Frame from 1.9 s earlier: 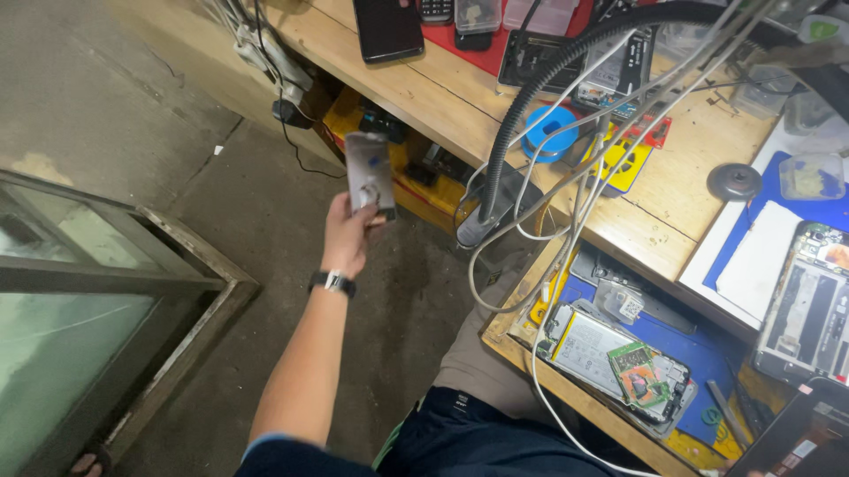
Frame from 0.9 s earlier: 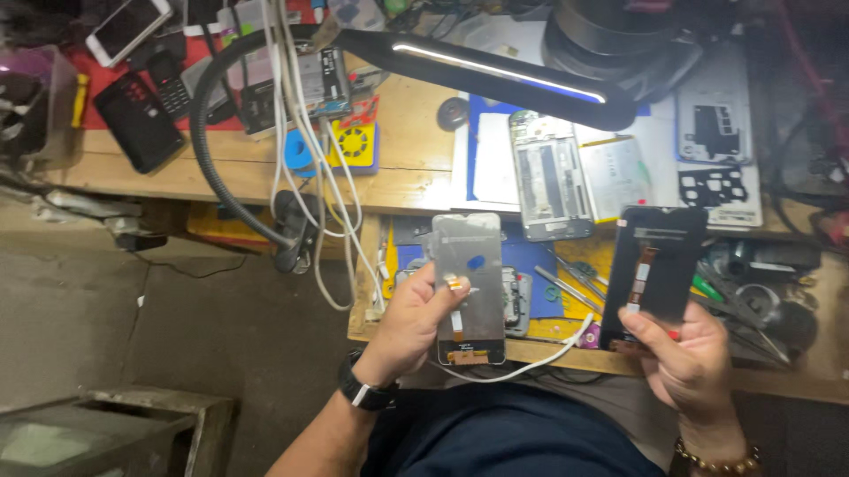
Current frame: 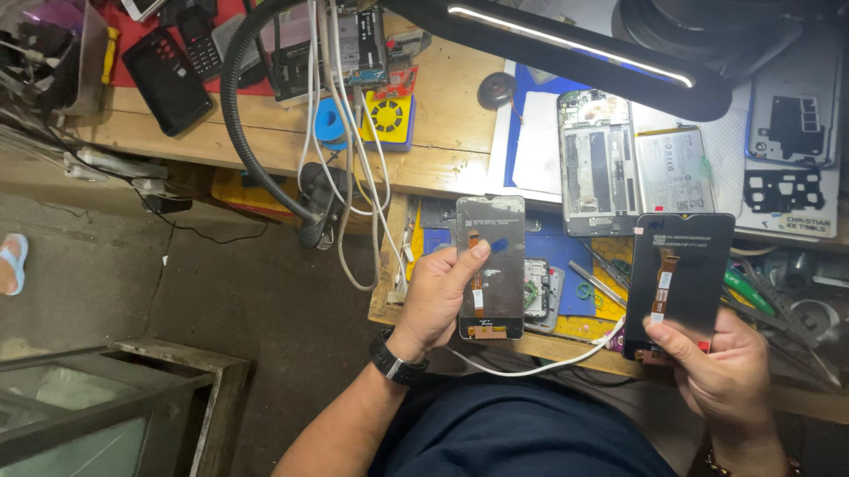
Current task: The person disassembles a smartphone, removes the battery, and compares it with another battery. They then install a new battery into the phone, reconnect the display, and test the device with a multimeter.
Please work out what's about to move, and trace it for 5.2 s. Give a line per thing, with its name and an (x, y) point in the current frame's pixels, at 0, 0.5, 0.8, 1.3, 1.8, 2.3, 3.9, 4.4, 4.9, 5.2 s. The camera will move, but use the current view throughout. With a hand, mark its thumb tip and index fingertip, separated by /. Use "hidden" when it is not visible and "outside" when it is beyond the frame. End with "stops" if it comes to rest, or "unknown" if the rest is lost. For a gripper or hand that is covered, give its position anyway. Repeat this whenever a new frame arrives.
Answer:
phone display panel with blue ink spot: (491, 266) (490, 269) (489, 277) (493, 283) (496, 292) (491, 288) (381, 221) (390, 235) (399, 250) (405, 259)
black phone display panel with red tab: (677, 289) (673, 288) (671, 287) (671, 282) (708, 235) (658, 248) outside outside outside outside
left hand: (479, 249)/(493, 264) (478, 245)/(497, 264) (480, 250)/(497, 271) (484, 259)/(500, 279) (492, 267)/(500, 291) (488, 264)/(496, 290) (395, 224)/(403, 228) unknown
right hand: (661, 329)/(659, 310) (661, 328)/(658, 308) (660, 327)/(656, 307) (659, 318)/(655, 293) (690, 274)/(684, 251) (656, 288)/(645, 266) outside outside outside outside

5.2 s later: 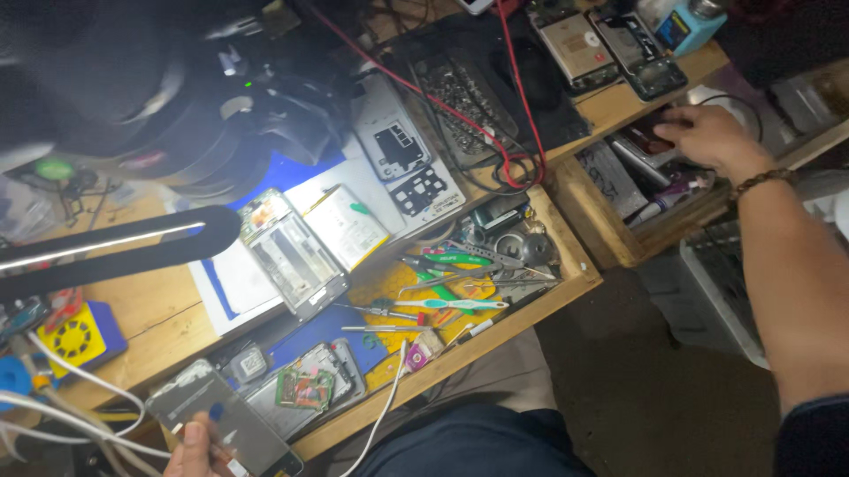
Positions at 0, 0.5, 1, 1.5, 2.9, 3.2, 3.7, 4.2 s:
phone display panel with blue ink spot: (223, 424) (241, 419) (374, 344) (422, 319) (377, 296) (375, 299) (365, 307) (358, 323)
opened smartphone chassis: (292, 254) (292, 254) (292, 254) (292, 254) (290, 375) (279, 377) (282, 386) (276, 375)
left hand: (194, 410)/(209, 391) (215, 423)/(235, 419) (335, 347)/(359, 355) (297, 327)/(312, 319) (314, 389)/(278, 354) (323, 390)/(273, 359) (320, 389)/(209, 366) (300, 381)/(297, 377)
right hand: (640, 125)/(652, 113) (613, 125)/(640, 100) (387, 376)/(372, 335) (411, 346)/(390, 317) (352, 360)/(346, 329) (345, 341)/(338, 323) (338, 356)/(334, 336) (343, 374)/(333, 334)

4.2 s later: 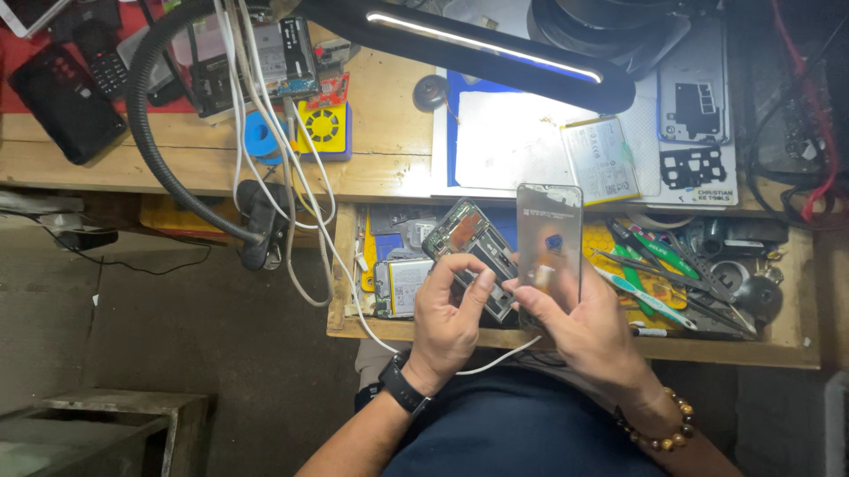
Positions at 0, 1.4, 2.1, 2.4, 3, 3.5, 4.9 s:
phone display panel with blue ink spot: (549, 257) (557, 320) (563, 310) (549, 320) stops
opened smartphone chassis: (478, 258) (429, 268) (433, 268) (429, 261) (425, 270) (432, 274) (431, 276)
left hand: (490, 276)/(487, 271) (419, 281)/(413, 277) (432, 275)/(427, 274) (434, 278)/(429, 274) (402, 283)/(362, 241) (394, 290)/(366, 245) (403, 291)/(370, 248)
right hand: (528, 294)/(529, 253) (571, 321)/(564, 292) (492, 342)/(481, 267) (447, 289)/(443, 269) (424, 293)/(423, 278) (421, 298)/(416, 284) (418, 299)/(414, 285)

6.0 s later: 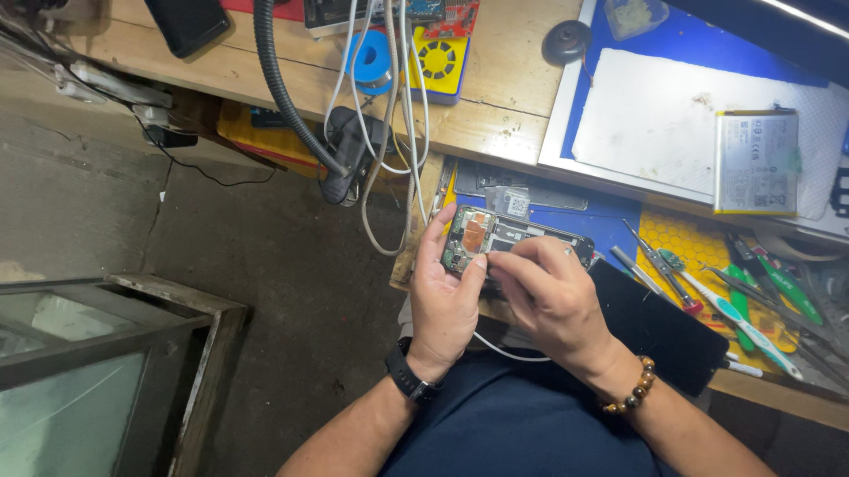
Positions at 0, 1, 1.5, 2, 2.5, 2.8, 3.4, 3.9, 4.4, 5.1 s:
phone display panel with blue ink spot: (655, 327) (655, 327) (655, 327) (655, 327) (632, 322) (643, 315) (670, 331) stops
silver phone battery with green tab: (756, 162) (774, 168) (547, 268) (522, 262) (525, 262) (526, 264) (520, 263) stops
right hand: (500, 277)/(495, 255) (743, 205)/(833, 162) (558, 311)/(572, 260) (531, 305)/(534, 256) (589, 346)/(614, 278) (603, 342)/(621, 278) (501, 308)/(491, 238) (503, 303)/(488, 240) (499, 309)/(492, 244) (506, 300)/(491, 241)

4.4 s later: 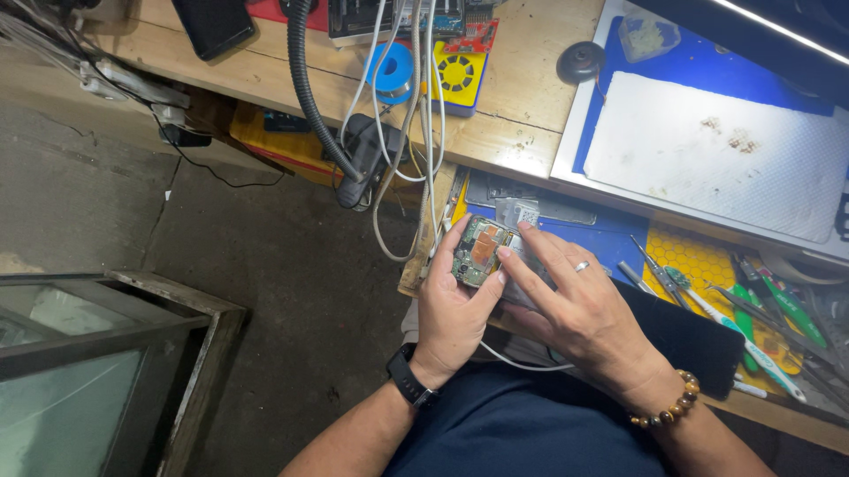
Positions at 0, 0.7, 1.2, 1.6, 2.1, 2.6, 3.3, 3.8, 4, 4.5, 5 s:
silver phone battery with green tab: (529, 273) (527, 271) (528, 277) (535, 272) (538, 277) stops
left hand: (503, 272)/(471, 215) (504, 272)/(470, 215) (499, 276)/(472, 213) (498, 277)/(469, 214) (500, 275)/(471, 212) (503, 312)/(491, 232) (508, 286)/(516, 279) stops
right hand: (507, 319)/(504, 253) (514, 310)/(502, 251) (512, 316)/(513, 247) (523, 321)/(534, 293) (525, 326)/(522, 310) (539, 315)/(542, 297) (545, 325)/(533, 301) (537, 321)/(527, 300) stops

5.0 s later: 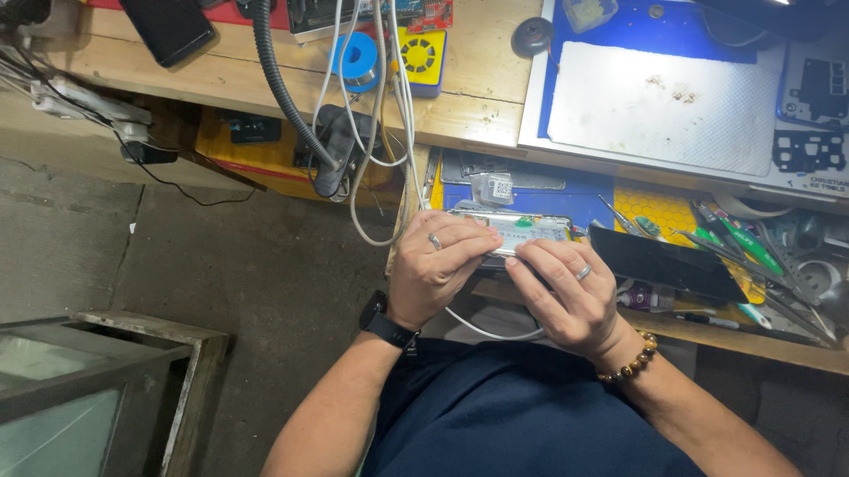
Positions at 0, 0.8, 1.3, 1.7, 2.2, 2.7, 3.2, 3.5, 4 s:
opened smartphone chassis: (508, 235) (522, 230) stops
silver phone battery with green tab: (524, 235) (539, 232) stops
right hand: (521, 277)/(511, 257) (530, 281)/(526, 254) stops

